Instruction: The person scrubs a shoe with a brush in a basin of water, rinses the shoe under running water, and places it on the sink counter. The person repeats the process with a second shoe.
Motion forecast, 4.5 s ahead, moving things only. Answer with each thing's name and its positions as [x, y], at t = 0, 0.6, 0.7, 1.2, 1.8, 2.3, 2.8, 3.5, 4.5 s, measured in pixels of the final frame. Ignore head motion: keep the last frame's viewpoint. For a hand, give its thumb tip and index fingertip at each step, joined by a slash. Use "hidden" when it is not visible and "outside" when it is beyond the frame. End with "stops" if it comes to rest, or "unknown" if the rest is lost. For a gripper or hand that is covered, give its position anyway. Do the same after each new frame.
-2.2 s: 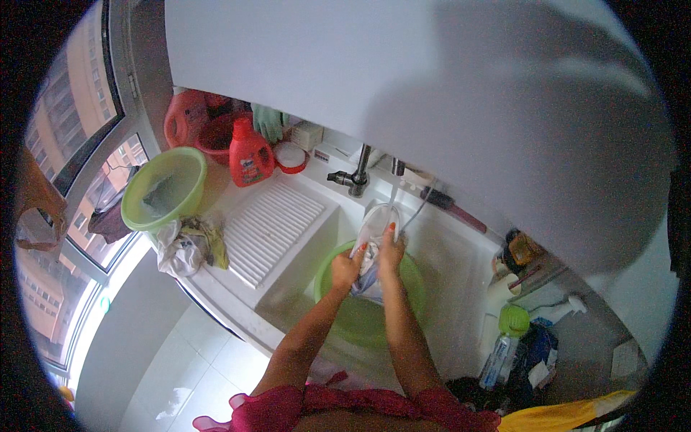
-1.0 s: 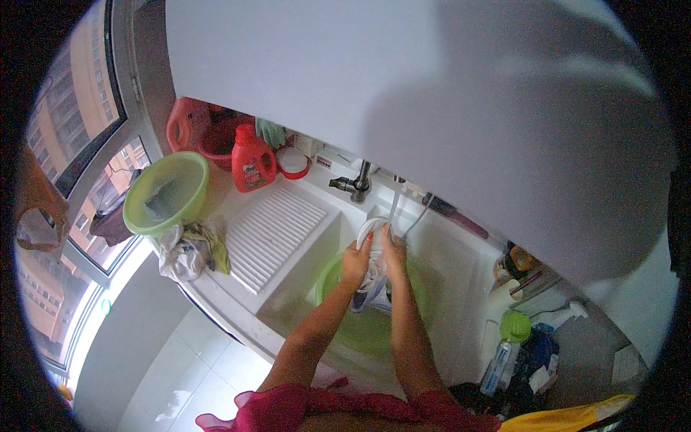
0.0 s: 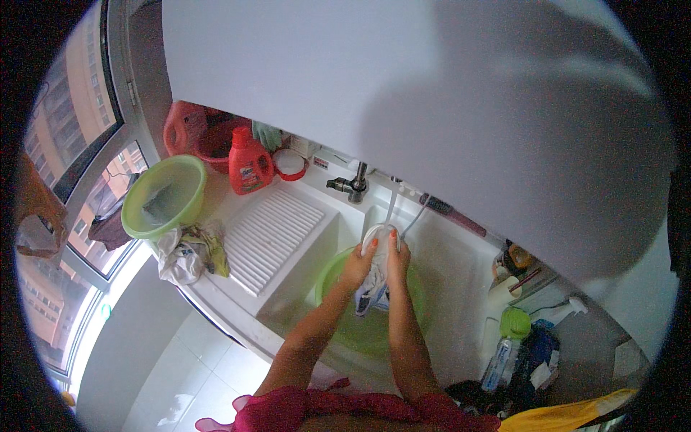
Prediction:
white and lavender sneaker: [374, 268] [366, 248] [360, 246] [364, 238] [361, 236] [364, 234] [378, 261] [402, 274] [391, 260]
left hand: [375, 244]/[371, 250] [347, 230]/[359, 234] [342, 228]/[354, 230] [366, 242]/[366, 242] [374, 254]/[371, 257] [367, 244]/[369, 244] [372, 251]/[373, 249] [367, 251]/[377, 253] [359, 233]/[375, 234]
right hand: [393, 232]/[392, 236] [374, 260]/[378, 256] [378, 259]/[378, 257] [386, 256]/[391, 261] [383, 256]/[389, 260] [382, 260]/[389, 261] [402, 265]/[404, 268] [426, 276]/[429, 271] [419, 274]/[426, 265]

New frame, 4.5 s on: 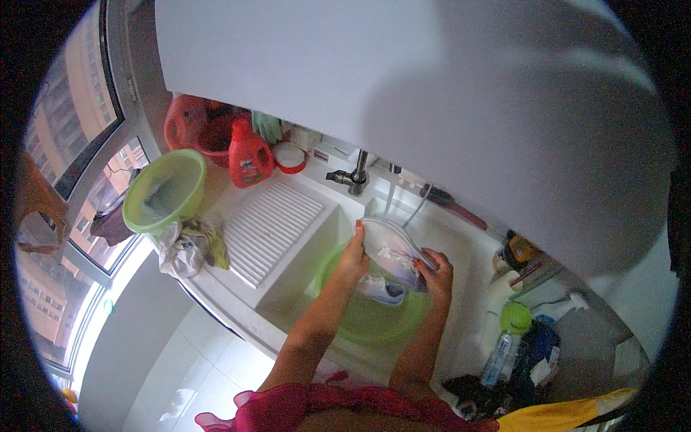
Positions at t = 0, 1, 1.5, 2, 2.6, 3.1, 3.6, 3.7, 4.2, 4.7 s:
white and lavender sneaker: [393, 253] [383, 236] [388, 232] [368, 232] [376, 232] stops
left hand: [360, 225]/[376, 226] [355, 222]/[378, 205] [385, 226]/[377, 207] [357, 220]/[358, 212] [370, 232]/[368, 227] [378, 256]/[375, 240] [374, 256]/[370, 234] stops
right hand: [421, 268]/[428, 258] [407, 258]/[404, 249] [411, 254]/[416, 240] [401, 243]/[392, 239] [409, 244]/[399, 241] [416, 244]/[411, 238] stops

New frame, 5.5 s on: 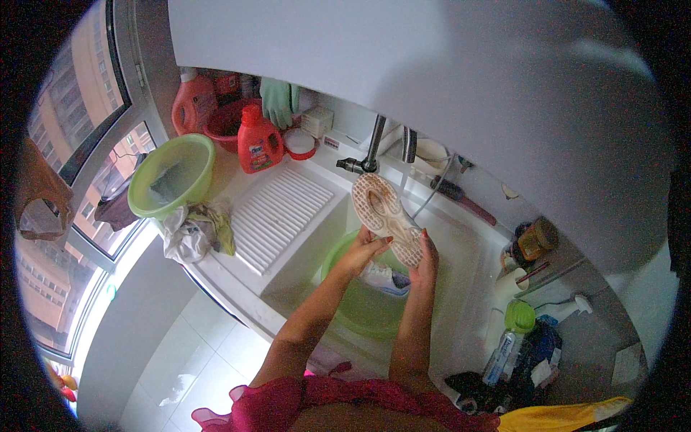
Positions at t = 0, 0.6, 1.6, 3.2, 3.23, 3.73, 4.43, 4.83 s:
white and lavender sneaker: [387, 219] [387, 220] [387, 221] [375, 205] [378, 207] [411, 245] [397, 231] [378, 232]
left hand: [387, 244]/[382, 221] [379, 234]/[379, 231] [381, 236]/[378, 233] [367, 200]/[368, 196] [369, 201]/[370, 198] [390, 212]/[378, 213] [360, 204]/[371, 204] [343, 211]/[353, 208]
right hand: [427, 234]/[419, 228] [425, 233]/[417, 229] [425, 234]/[418, 230] [403, 223]/[406, 215] [405, 226]/[409, 218] [438, 257]/[440, 245] [418, 243]/[421, 237] [403, 250]/[410, 233]

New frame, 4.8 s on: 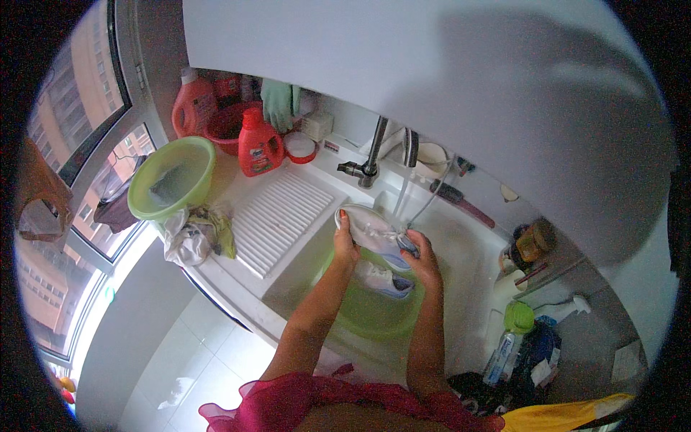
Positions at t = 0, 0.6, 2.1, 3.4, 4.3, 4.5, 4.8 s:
white and lavender sneaker: [377, 235] [387, 247] [381, 249] [379, 228] [373, 212] [371, 212] [379, 212]
left hand: [342, 215]/[352, 212] [379, 215]/[382, 217] [387, 217]/[381, 223] [373, 220]/[373, 221] [381, 231]/[371, 232] [379, 224]/[370, 229] [381, 224]/[378, 229]
right hand: [401, 253]/[408, 237] [399, 227]/[401, 222] [398, 209]/[395, 211] [384, 228]/[391, 229] [390, 227]/[388, 223] [386, 238]/[392, 227] [385, 236]/[399, 232]

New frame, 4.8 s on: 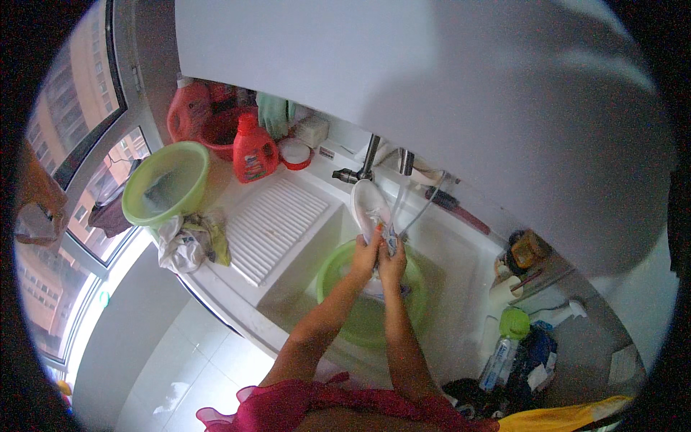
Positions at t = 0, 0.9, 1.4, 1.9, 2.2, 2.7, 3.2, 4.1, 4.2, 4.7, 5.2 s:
white and lavender sneaker: [374, 218] [373, 225] [377, 232] [381, 250] [384, 261] [366, 285] [341, 270] hidden hidden hidden [349, 291]
left hand: [376, 230]/[373, 235] [373, 245]/[365, 249] [374, 231]/[365, 232] [379, 241]/[371, 241] [385, 248]/[376, 239] [374, 259]/[369, 248] [339, 258]/[332, 257] [365, 295]/[368, 296] [362, 294]/[366, 295] [356, 287]/[361, 287] [347, 287]/[346, 285]
right hand: [380, 243]/[394, 238] [382, 240]/[386, 247] [388, 242]/[392, 244] [390, 249]/[395, 258] [387, 257]/[387, 262] [369, 265]/[368, 264] [367, 256]/[357, 255] [248, 262]/[245, 243] [255, 253]/[254, 232] [238, 257]/[234, 236] [338, 221]/[344, 217]

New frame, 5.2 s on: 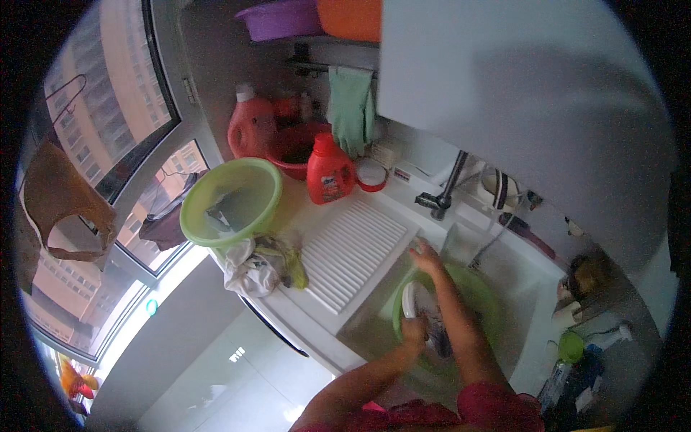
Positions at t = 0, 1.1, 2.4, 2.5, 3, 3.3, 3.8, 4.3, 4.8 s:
white and lavender sneaker: [425, 318] [354, 238] [357, 250] stops
white and lavender sneaker: hidden [439, 305] [459, 297] [458, 297] [452, 297] [447, 306] [443, 301] [451, 297] [455, 291]
left hand: [422, 313]/[419, 310] [343, 225]/[344, 225] [445, 264]/[442, 263] [449, 265]/[446, 264] [456, 260]/[452, 260] [457, 254]/[449, 251] [437, 246]/[433, 239] [453, 265]/[438, 263] [450, 254]/[439, 259]
right hand: [413, 245]/[418, 240] [446, 307]/[458, 300] [459, 298]/[466, 284] [461, 295]/[472, 282] [455, 263]/[461, 257] [460, 258]/[464, 258] [465, 248]/[453, 254] [468, 255]/[468, 251] [463, 252]/[471, 250]

